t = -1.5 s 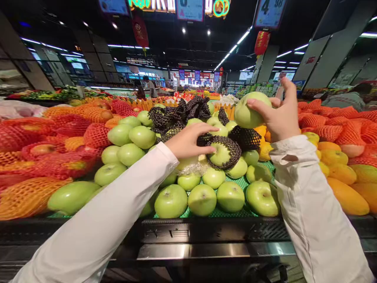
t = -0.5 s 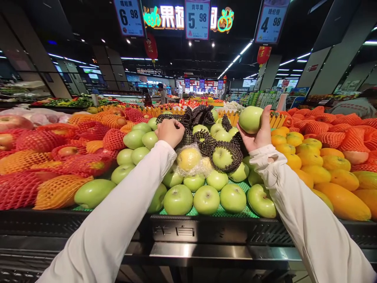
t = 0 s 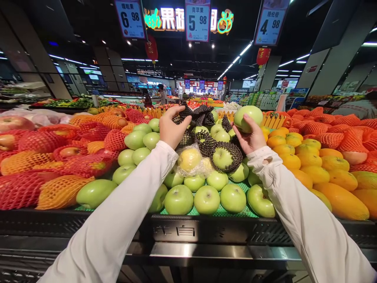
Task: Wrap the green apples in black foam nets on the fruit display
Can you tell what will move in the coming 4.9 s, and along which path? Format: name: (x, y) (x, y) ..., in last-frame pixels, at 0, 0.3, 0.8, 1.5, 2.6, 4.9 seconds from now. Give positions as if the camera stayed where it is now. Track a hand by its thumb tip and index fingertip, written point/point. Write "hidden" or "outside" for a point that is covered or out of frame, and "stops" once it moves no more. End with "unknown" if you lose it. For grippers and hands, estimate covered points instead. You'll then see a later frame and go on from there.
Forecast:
green apple: (248, 119) (252, 115) (236, 121) (237, 121) (233, 125) (200, 120)
black foam net: (185, 116) (202, 111) (204, 121) (206, 122) (216, 128) (202, 138)
left hand: (190, 119)/(186, 109) (204, 121)/(193, 107) (193, 124)/(192, 116) (207, 130)/(201, 130) (197, 123)/(204, 114) (194, 106)/(207, 117)
right hand: (245, 114)/(246, 115) (263, 109)/(241, 112) (240, 120)/(231, 116) (238, 121)/(233, 117) (216, 135)/(227, 116) (212, 136)/(213, 135)

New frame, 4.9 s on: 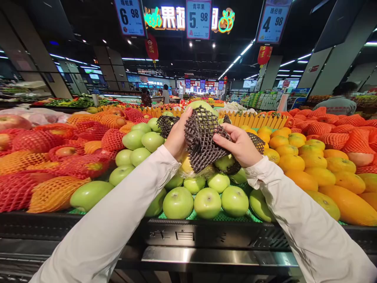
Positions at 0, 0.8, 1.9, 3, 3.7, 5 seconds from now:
green apple: (201, 119) (216, 146) (209, 131) (216, 135) (225, 129) hidden
black foam net: (203, 138) (225, 146) (215, 132) (226, 141) (224, 133) (224, 125)
left hand: (194, 104)/(208, 116) (214, 133)/(215, 141) (207, 120)/(208, 126) (217, 135)/(209, 126) (213, 123)/(199, 134) (209, 122)/(203, 124)
right hand: (214, 137)/(214, 135) (228, 118)/(231, 122) unknown

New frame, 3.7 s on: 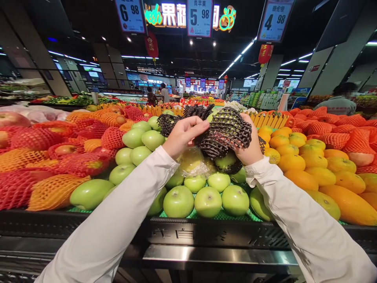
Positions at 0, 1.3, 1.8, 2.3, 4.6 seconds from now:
green apple: (226, 128) hidden (220, 132) (213, 140) hidden
black foam net: (226, 132) (222, 123) (221, 129) (214, 140) hidden
left hand: (215, 122)/(200, 132) (210, 121)/(204, 122) (207, 121)/(211, 122) (204, 128)/(205, 124) unknown

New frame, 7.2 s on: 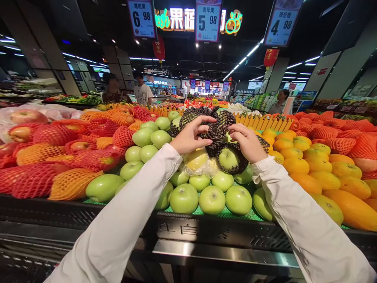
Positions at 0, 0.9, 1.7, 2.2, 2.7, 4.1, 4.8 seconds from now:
green apple: (161, 139) (161, 139) (161, 139) (161, 139) (158, 125) (216, 138) (229, 135)
black foam net: (219, 125) (237, 119) (254, 104) (268, 110) (249, 118) (221, 123) (229, 128)
left hand: (217, 144)/(215, 127) (218, 145)/(223, 135) (217, 141)/(219, 140) (176, 139)/(172, 134) (176, 120)/(167, 111) (213, 128)/(209, 131) (222, 144)/(211, 135)
right hand: (228, 133)/(227, 136) (246, 114)/(231, 114) (246, 120)/(236, 116) (256, 120)/(258, 102) (237, 126)/(243, 111) (211, 155)/(220, 124) (216, 146)/(229, 127)

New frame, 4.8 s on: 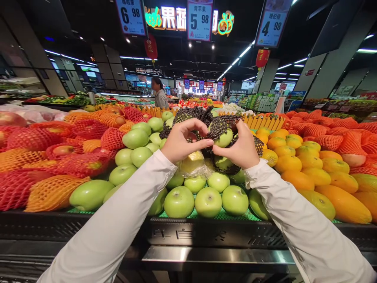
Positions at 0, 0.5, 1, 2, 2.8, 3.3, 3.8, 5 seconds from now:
green apple: (223, 134) (211, 135) (205, 131) (225, 130) (217, 144) (149, 109) (148, 129) (152, 136)
black foam net: (223, 127) (213, 130) (207, 130) (220, 129) (222, 145) (153, 104) (155, 127) (149, 138)
left hand: (217, 144)/(205, 135) (217, 148)/(212, 124) (199, 123)/(209, 127) (213, 133)/(203, 131) (218, 165)/(220, 137) (170, 113)/(141, 105) (162, 137)/(150, 119) (173, 131)/(165, 128)
right hand: (210, 146)/(223, 126) (205, 154)/(215, 121) (205, 160)/(228, 108) (208, 146)/(225, 113) (209, 161)/(218, 120) (216, 136)/(228, 109) (254, 117)/(260, 116) (218, 120)/(223, 127)

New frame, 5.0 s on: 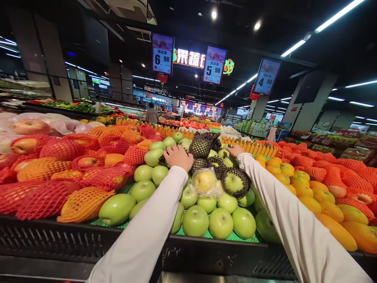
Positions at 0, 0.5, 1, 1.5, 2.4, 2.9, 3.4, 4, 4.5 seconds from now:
green apple: (267, 226) (267, 226) (267, 226) (273, 229) (232, 149) (237, 159) (221, 151) (239, 162) (236, 160)
black foam net: (231, 147) (272, 148) (264, 150) (264, 145) (249, 158) (250, 162) (245, 167) (250, 167) (235, 161)
left hand: (189, 153)/(181, 150) (188, 152)/(180, 150) (219, 151)/(217, 138) (290, 249)/(277, 221) (239, 144)/(239, 143) (237, 154)/(242, 152) (220, 146)/(222, 143) (252, 174)/(238, 152) unknown
right hand: (225, 146)/(229, 152) (268, 146)/(275, 139) (270, 146)/(270, 143) (277, 144)/(276, 146) (250, 155)/(255, 161) (244, 160)/(238, 157) (233, 172)/(236, 156) (237, 172)/(238, 159) (246, 169)/(249, 161)

